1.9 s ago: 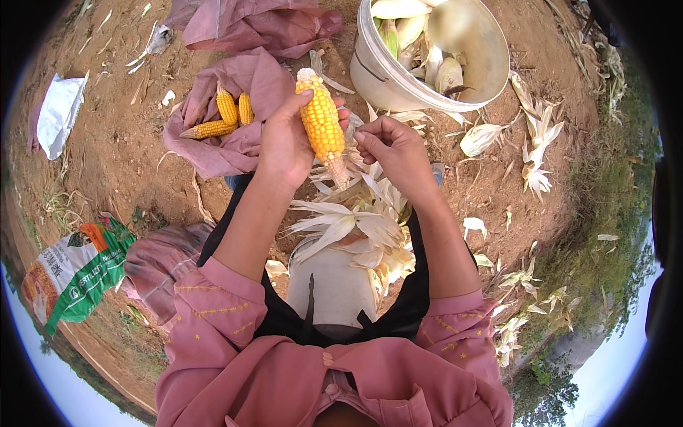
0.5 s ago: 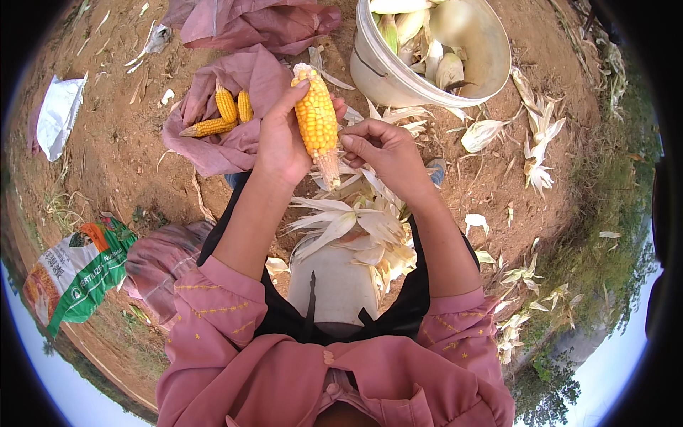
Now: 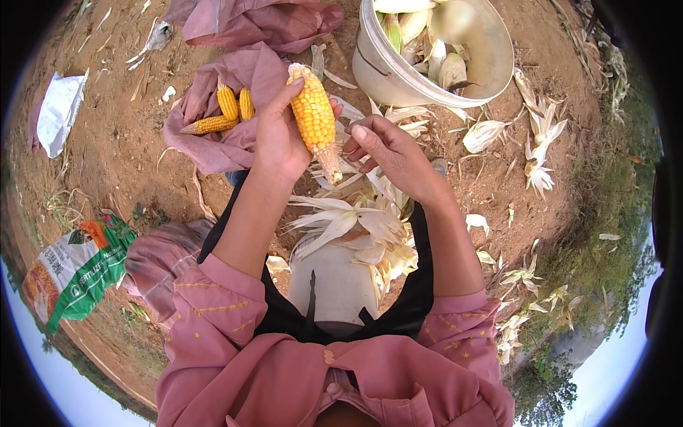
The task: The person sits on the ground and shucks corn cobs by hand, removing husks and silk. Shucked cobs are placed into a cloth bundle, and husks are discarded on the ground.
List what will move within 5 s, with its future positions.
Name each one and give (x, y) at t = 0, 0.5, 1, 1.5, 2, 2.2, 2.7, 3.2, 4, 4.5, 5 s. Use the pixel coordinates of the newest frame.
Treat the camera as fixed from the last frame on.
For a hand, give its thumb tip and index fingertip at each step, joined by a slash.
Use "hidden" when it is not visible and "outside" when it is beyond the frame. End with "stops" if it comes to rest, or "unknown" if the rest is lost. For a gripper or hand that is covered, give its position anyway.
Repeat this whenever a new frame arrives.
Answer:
shucked yellow corn cob: (314, 120) (315, 120) (319, 120) (338, 137) (341, 142) (336, 136) (323, 124) (320, 123) (319, 123) (338, 140) (320, 126)
left hand: (295, 82)/(314, 82) (303, 80)/(315, 82) (309, 86)/(314, 85) (347, 109)/(357, 108) (340, 109)/(364, 112) (328, 100)/(358, 103) (310, 89)/(336, 89) (305, 85)/(328, 86) (301, 85)/(328, 86) (332, 100)/(355, 108) (314, 82)/(331, 92)
right hand: (354, 130)/(353, 141) (376, 134)/(380, 126) (360, 125)/(362, 133) (377, 103)/(375, 93) (384, 114)/(386, 109) (379, 116)/(381, 98) (337, 159)/(347, 175) (366, 126)/(369, 130) (376, 126)/(382, 110) (370, 110)/(366, 107) (363, 122)/(356, 125)

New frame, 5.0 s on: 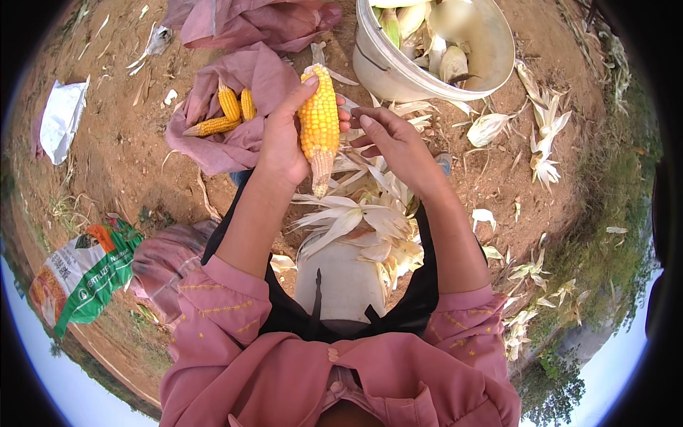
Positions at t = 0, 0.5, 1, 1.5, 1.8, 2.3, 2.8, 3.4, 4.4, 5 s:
shucked yellow corn cob: (319, 124) (316, 122) (313, 122) (317, 122) (316, 122) (317, 121) (322, 120) (329, 123) (340, 124) (337, 123)
left hand: (311, 80)/(329, 89) (304, 80)/(320, 84) (301, 81)/(315, 85) (300, 84)/(318, 85) (296, 83)/(316, 84) (295, 85)/(317, 85) (302, 90)/(319, 88) (321, 92)/(314, 90) (330, 94)/(328, 90) (330, 94)/(321, 92)
right hand: (362, 118)/(355, 122) (337, 150)/(346, 170) (343, 139)/(341, 119) (344, 148)/(350, 144) (364, 133)/(368, 123) (346, 142)/(348, 137) (352, 128)/(353, 125) (350, 122)/(357, 118) (378, 108)/(383, 110) (352, 127)/(362, 121)

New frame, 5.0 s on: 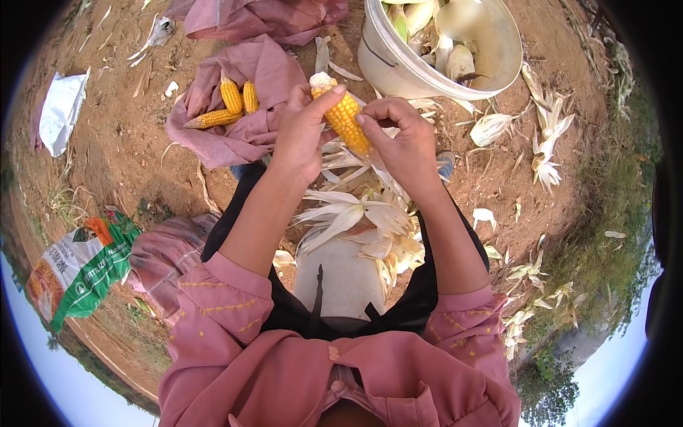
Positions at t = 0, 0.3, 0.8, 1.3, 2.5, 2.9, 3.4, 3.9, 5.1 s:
shucked yellow corn cob: (344, 117) (345, 117) (344, 116) (341, 115) (337, 117) (336, 118) (337, 119) (340, 121) (343, 95)
left hand: (337, 88)/(328, 85) (334, 86)/(326, 84) (327, 83)/(327, 83) (320, 81)/(328, 82) (317, 81)/(327, 83) (316, 83)/(328, 84) (315, 84)/(328, 84) (319, 86)/(333, 86) (307, 77)/(321, 84)
right hand: (359, 122)/(369, 117) (387, 108)/(395, 108) (372, 112)/(367, 109) (389, 108)/(385, 97) (378, 118)/(372, 104) (367, 126)/(368, 120) (366, 127)/(366, 105) (370, 123)/(374, 117) (364, 130)/(372, 128)

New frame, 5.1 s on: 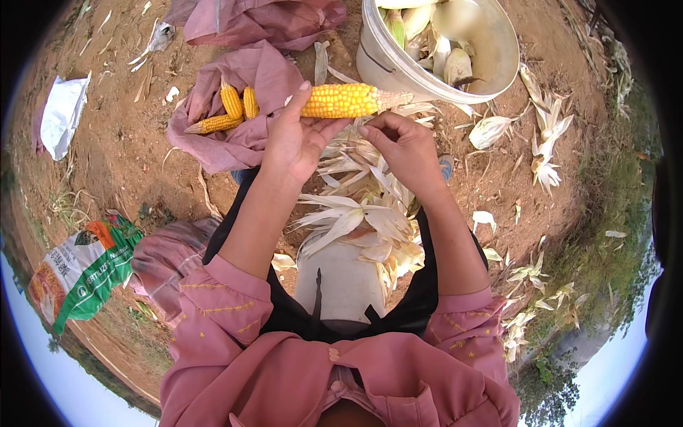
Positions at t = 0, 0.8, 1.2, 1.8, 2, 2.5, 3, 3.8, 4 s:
shucked yellow corn cob: (341, 101) (342, 100) (339, 100) (334, 103) (333, 105) (357, 130) (406, 162) (415, 152) (430, 158)
left hand: (306, 84)/(320, 91) (305, 85)/(318, 90) (302, 84)/(315, 89) (301, 87)/(311, 92) (304, 87)/(310, 92) (339, 86)/(364, 97) (399, 178)/(410, 141) (399, 162)/(413, 136) (415, 165)/(431, 142)
right hand: (363, 136)/(370, 133) (360, 153)/(370, 149) (375, 112)/(382, 112) (377, 149)/(383, 140) (373, 146)/(382, 143) (346, 196)/(348, 191) (335, 223)/(332, 220) (354, 222)/(346, 203) (359, 218)/(350, 200)

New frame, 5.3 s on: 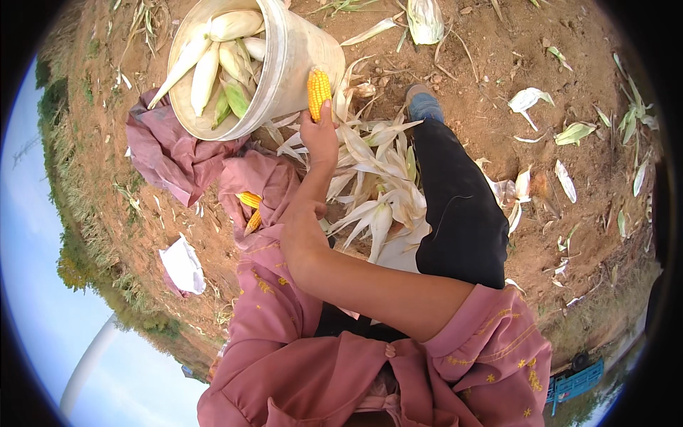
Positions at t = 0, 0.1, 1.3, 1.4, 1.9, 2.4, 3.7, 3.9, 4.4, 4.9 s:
shucked yellow corn cob: (319, 94) (326, 100) (381, 146) (327, 107) (321, 147) (368, 144) (332, 209) (324, 222) (298, 184) (252, 227)
left hand: (327, 103)/(323, 109) (336, 111)/(322, 113) (353, 154)/(356, 139) (324, 133)/(310, 126) (321, 162)/(306, 157) (361, 158)/(350, 149) (305, 221)/(310, 210) (283, 218)/(300, 219) (260, 233)/(254, 235) (234, 221)/(235, 218)
right hand: (308, 247)/(306, 232) (307, 248)/(305, 234) (304, 245)/(301, 233) (304, 244)/(300, 232) (311, 243)/(308, 233) (320, 243)/(319, 238) (295, 229)/(290, 216) (303, 216)/(296, 204) (285, 214)/(270, 190) (262, 221)/(250, 211)

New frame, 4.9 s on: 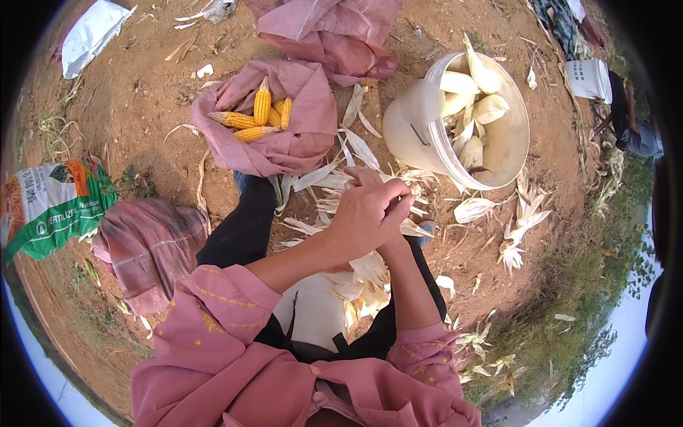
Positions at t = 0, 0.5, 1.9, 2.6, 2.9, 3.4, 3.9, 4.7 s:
long corn ear in pale husk: (482, 70) (482, 70) (467, 205) (395, 146) (395, 149) (394, 153) (391, 157) (410, 180)
left hand: (396, 198)/(393, 193) (416, 200)/(411, 197) (435, 234)/(431, 184) (406, 154)/(404, 152) (396, 150)/(401, 153) (386, 140)/(392, 145) (377, 140)/(384, 143) (407, 162)/(401, 179)
right hand: (339, 189)/(339, 167) (472, 141)/(478, 129) (512, 195)/(506, 185) (379, 188)/(413, 161) (379, 192)/(416, 163) (370, 201)/(399, 171) (384, 203)/(392, 166) (435, 172)/(427, 163)

